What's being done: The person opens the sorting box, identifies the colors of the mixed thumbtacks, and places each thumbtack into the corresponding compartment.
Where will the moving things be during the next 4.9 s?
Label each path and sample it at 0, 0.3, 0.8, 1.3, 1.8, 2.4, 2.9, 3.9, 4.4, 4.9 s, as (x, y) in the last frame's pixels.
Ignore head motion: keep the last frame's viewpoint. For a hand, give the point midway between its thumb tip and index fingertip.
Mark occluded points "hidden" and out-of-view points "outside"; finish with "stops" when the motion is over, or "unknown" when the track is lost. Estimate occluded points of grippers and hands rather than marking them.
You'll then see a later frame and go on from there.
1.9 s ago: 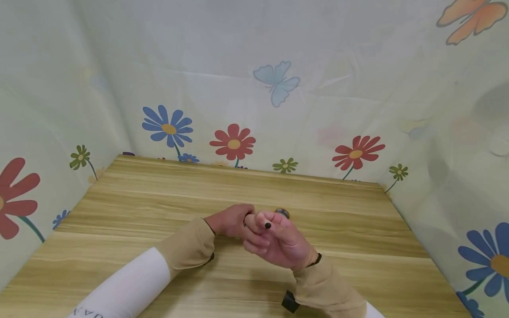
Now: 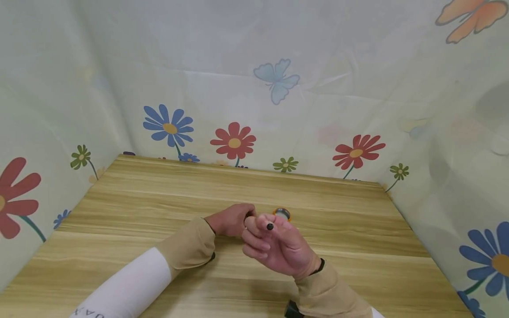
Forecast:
black thumbtack: (270, 226) (268, 221) (258, 213) (255, 217) hidden hidden hidden hidden hidden hidden
right hand: (274, 227) (271, 222) (265, 214) (261, 218) stops

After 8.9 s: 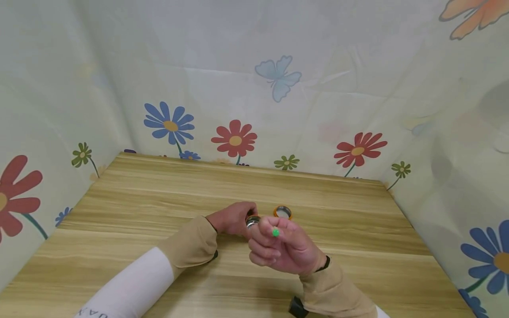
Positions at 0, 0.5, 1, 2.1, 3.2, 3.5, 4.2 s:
green thumbtack: (275, 232) (276, 234) (275, 232) (248, 221) hidden hidden hidden
right hand: (278, 233) (279, 234) (277, 233) (255, 220) (260, 224) stops

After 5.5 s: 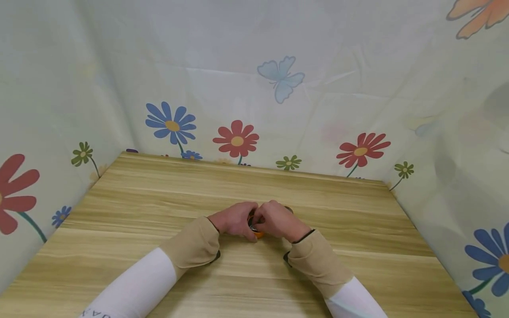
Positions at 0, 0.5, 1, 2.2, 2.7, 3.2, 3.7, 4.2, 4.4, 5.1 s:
orange thumbtack: hidden hidden hidden hidden (269, 213) (277, 211) (276, 222) (277, 228) stops
right hand: (258, 225) (260, 221) (270, 218) (273, 225) (274, 214) (281, 214) (280, 223) (280, 229) stops

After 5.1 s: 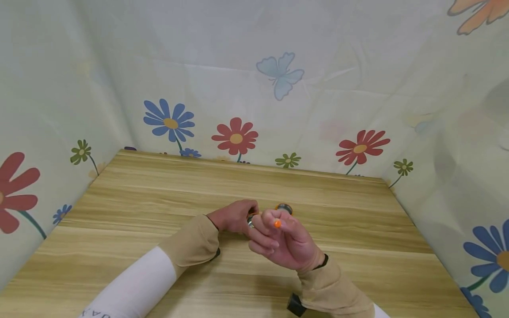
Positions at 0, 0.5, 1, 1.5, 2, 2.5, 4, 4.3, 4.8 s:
orange thumbtack: (278, 223) (277, 223) (274, 221) (267, 209) (260, 212) hidden hidden hidden hidden
right hand: (282, 227) (282, 227) (276, 223) (272, 212) (266, 209) (262, 218) (267, 221) stops

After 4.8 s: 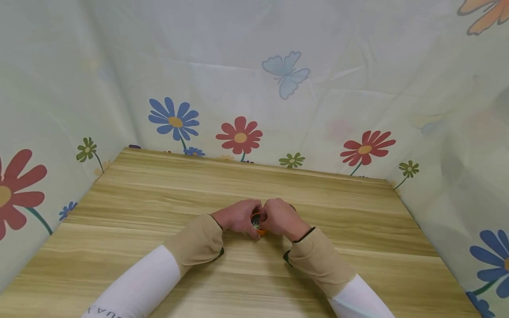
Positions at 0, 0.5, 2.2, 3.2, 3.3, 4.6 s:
right hand: (271, 222) (269, 224) (272, 227) (291, 211) (290, 210) (285, 204)

